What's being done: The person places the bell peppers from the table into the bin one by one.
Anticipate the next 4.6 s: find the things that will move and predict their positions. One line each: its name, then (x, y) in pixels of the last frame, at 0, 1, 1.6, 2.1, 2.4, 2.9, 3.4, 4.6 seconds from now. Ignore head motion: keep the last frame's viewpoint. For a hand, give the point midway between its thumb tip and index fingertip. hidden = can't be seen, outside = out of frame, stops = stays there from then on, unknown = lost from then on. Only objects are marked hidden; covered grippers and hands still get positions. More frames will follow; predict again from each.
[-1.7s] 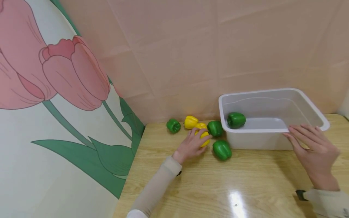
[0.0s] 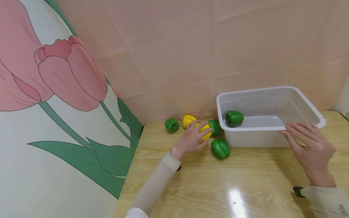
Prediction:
yellow bell pepper: (203, 131) (203, 126) (204, 123) (205, 120) (206, 118) (209, 116) (211, 111) (223, 105)
left hand: (216, 134) (218, 128) (219, 124) (220, 122) (220, 120) (223, 118) (226, 112) (238, 108)

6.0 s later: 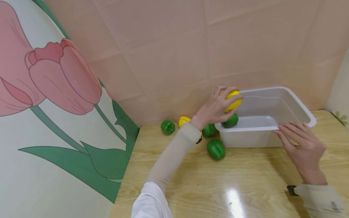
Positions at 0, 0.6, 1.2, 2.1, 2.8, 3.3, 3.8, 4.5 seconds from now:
yellow bell pepper: (233, 101) (237, 100) (240, 102) (242, 103) (246, 100) (250, 98) (247, 113) (258, 123)
left hand: (247, 103) (252, 103) (255, 105) (256, 106) (261, 103) (265, 101) stops

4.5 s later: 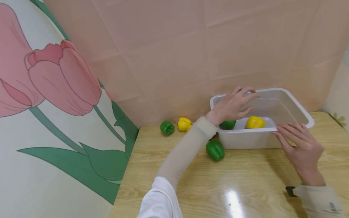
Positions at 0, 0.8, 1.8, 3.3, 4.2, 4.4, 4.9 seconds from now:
left hand: (264, 102) (258, 107) (244, 120) (239, 129) (237, 136) (236, 137) (234, 140)

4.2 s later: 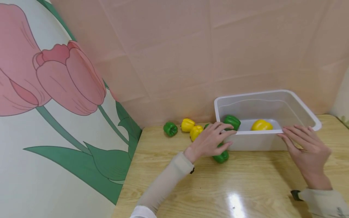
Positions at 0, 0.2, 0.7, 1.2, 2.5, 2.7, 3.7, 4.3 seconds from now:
left hand: (241, 138) (240, 139) (238, 142) (237, 144) (236, 149) (236, 149) (237, 154) (236, 156)

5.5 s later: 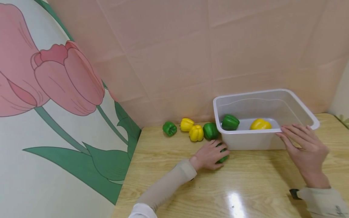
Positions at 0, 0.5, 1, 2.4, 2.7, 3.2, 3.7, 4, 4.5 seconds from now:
green bell pepper: (220, 153) (219, 153) (218, 152) (218, 150) (219, 148) (220, 145) (223, 146) (223, 143) (225, 140)
left hand: (234, 159) (234, 160) (232, 159) (234, 156) (235, 153) (236, 151) (239, 152) (240, 150) (241, 147)

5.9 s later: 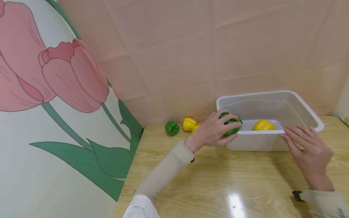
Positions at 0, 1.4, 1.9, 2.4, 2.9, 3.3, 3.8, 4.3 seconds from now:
green bell pepper: (230, 124) (235, 108) (236, 102) (242, 97) (248, 92) (253, 91) (263, 91) (266, 93)
left hand: (246, 131) (253, 114) (254, 106) (260, 100) (267, 96) (273, 94) (283, 95) (286, 95)

